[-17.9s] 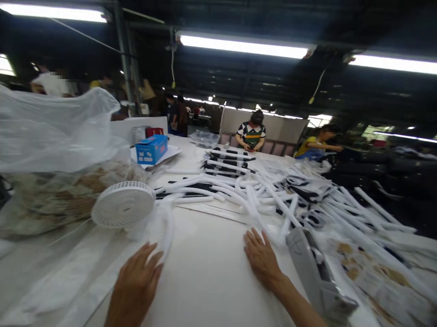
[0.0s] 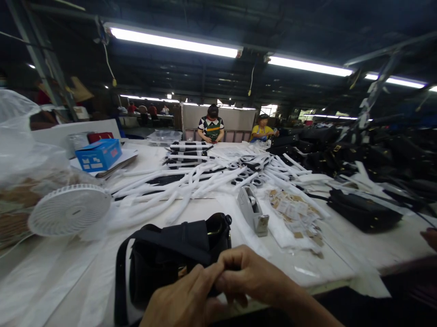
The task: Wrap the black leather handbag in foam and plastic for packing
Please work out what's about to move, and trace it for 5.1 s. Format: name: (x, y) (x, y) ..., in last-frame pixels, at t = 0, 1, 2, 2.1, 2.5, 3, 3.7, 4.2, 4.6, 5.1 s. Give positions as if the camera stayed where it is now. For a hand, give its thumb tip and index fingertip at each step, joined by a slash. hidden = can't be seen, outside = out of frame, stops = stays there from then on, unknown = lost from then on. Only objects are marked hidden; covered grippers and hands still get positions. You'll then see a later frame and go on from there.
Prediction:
black leather handbag with strap: (178, 259) (194, 250) (200, 246) (200, 246) (204, 241) (203, 245) (204, 246) (197, 250) (192, 253) (190, 251)
right hand: (219, 277)/(219, 281) (225, 231)/(222, 218) (231, 233)/(229, 228) (231, 231)/(230, 229) (237, 226)/(236, 228) (230, 231)/(226, 219) (217, 240)/(219, 228) (209, 241)/(209, 229) (204, 248)/(202, 238) (206, 245)/(204, 232)

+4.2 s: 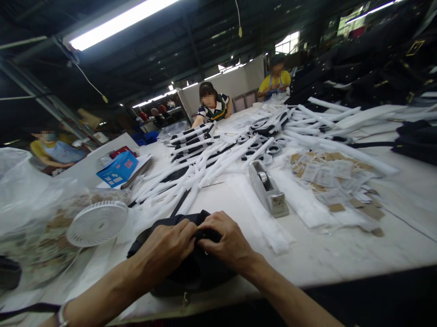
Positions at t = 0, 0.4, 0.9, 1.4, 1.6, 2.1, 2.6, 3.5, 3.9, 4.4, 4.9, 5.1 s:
black leather handbag with strap: (186, 256) (185, 257) (185, 254) (187, 256) (187, 256) (182, 255) (182, 256) (180, 261) (179, 263) stops
left hand: (187, 237)/(190, 242) (186, 245)/(190, 249) (191, 241)/(194, 241) (194, 238)/(195, 239) (194, 237)/(196, 238) (198, 244)/(200, 242) (198, 244)/(202, 238) (197, 245)/(198, 245) (196, 246)/(199, 248) (195, 249)/(198, 249) (192, 248)/(188, 256) (192, 244)/(192, 248)
right hand: (202, 243)/(198, 231) (200, 248)/(193, 240) (204, 244)/(198, 231) (207, 239)/(201, 230) (207, 238)/(203, 230) (208, 237)/(208, 238) (208, 241)/(203, 231) (208, 243)/(209, 238) (205, 245)/(210, 240) (203, 249)/(207, 244) (196, 247)/(202, 249) (198, 247)/(203, 249)

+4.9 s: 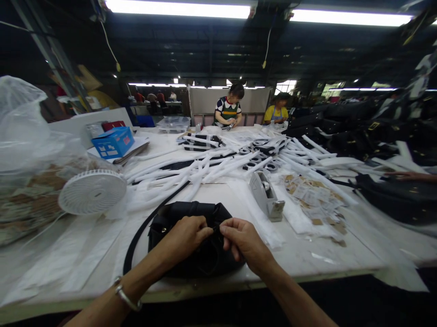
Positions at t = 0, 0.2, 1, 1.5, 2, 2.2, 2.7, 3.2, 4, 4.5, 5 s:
black leather handbag with strap: (195, 240) (196, 240) (197, 239) (197, 238) (196, 239) (196, 240) (197, 239) (198, 240) (198, 247) stops
left hand: (210, 229)/(205, 236) (209, 226)/(207, 230) (206, 227)/(213, 229) (215, 227)/(222, 220) (216, 235)/(223, 228) (218, 234)/(225, 228) (219, 238)/(226, 229) (230, 244)/(231, 230) (225, 247)/(231, 238) (223, 249)/(230, 241) (224, 252)/(234, 241)
right hand: (221, 227)/(220, 231) (221, 226)/(221, 231) (223, 229)/(225, 233) (227, 233)/(227, 229) (232, 233)/(230, 234) (235, 233)/(232, 235) (247, 236)/(245, 239) (240, 238)/(240, 226) (250, 242)/(265, 267) (263, 258)/(280, 281) (231, 243)/(236, 250)

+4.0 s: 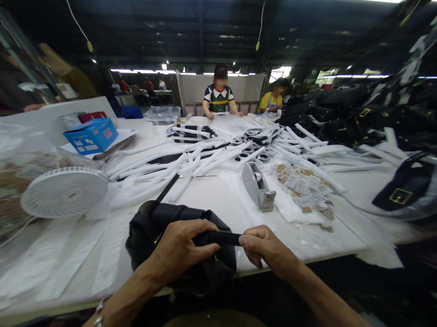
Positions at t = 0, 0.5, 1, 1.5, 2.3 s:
left hand: (212, 244)/(219, 234) (210, 247)/(218, 237) (211, 250)/(221, 238) (209, 250)/(219, 235) (205, 238)/(202, 231)
right hand: (239, 238)/(254, 261) (252, 252)/(268, 273) (217, 240)/(223, 247) (219, 242)/(219, 242) (218, 241)/(223, 234)

